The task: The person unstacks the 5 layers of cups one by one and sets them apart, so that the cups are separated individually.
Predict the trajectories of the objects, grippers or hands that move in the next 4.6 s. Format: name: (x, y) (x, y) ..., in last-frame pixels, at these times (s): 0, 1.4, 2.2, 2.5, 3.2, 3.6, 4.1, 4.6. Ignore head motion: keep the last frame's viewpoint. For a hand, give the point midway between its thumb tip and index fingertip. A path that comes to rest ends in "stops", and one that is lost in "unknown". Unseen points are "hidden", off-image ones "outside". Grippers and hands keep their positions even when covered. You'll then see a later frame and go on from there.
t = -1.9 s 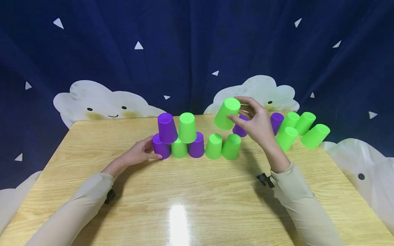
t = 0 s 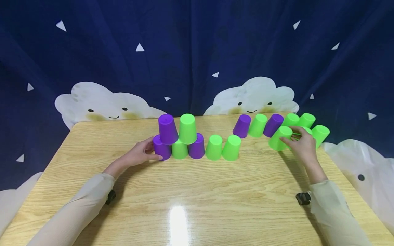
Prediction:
green plastic cup: (188, 129) (188, 129) (188, 129) (187, 129) (193, 116) (230, 108) (263, 126) (263, 137)
right hand: (286, 132) (238, 110) (189, 118) (188, 120) (197, 106) (237, 98) (267, 117) (267, 128)

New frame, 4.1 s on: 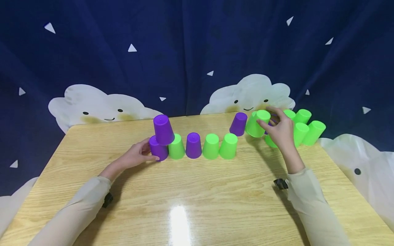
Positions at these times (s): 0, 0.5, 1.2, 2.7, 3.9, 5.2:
green plastic cup: (259, 124) (260, 135) stops
purple plastic cup: (164, 130) (164, 130) (164, 130) (165, 125) (245, 127) (244, 136)
right hand: (263, 115) (264, 126) (262, 118) (165, 116) (249, 119) (248, 126)

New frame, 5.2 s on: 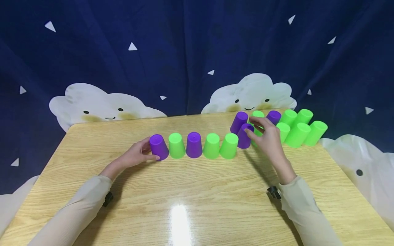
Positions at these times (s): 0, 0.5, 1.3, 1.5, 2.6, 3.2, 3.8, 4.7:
green plastic cup: (229, 146) (229, 148) (233, 149) (242, 146) (323, 150) stops
right hand: (249, 125) (230, 138) (235, 140) (244, 138) (330, 139) (335, 139) (322, 126) (214, 138)

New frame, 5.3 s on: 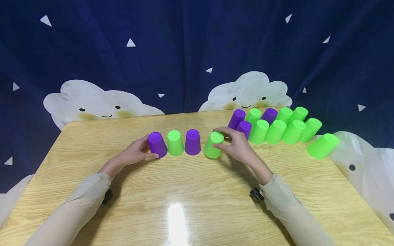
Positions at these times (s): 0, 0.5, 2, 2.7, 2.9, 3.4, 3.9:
green plastic cup: (214, 145) (252, 144) (305, 148) stops
right hand: (216, 138) (256, 137) (313, 138) (282, 128) (254, 124) (197, 134) (193, 138)

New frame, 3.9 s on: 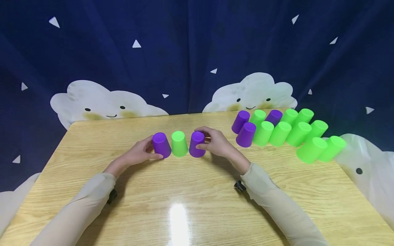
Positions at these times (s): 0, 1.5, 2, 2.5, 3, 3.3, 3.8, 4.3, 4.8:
purple plastic cup: (197, 144) (288, 147) (293, 149) stops
green plastic cup: (179, 143) (179, 143) (179, 143) (179, 143) (179, 143) (179, 143) (179, 144) (182, 143) (214, 137)
right hand: (197, 139) (293, 140) (297, 142) (303, 137) (272, 124) (229, 123) (181, 136) (182, 136) (218, 130)

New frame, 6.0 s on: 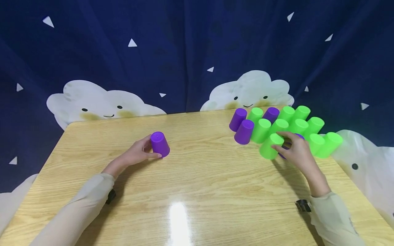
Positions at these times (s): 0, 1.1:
purple plastic cup: (160, 144) (247, 147)
left hand: (163, 145) (247, 148)

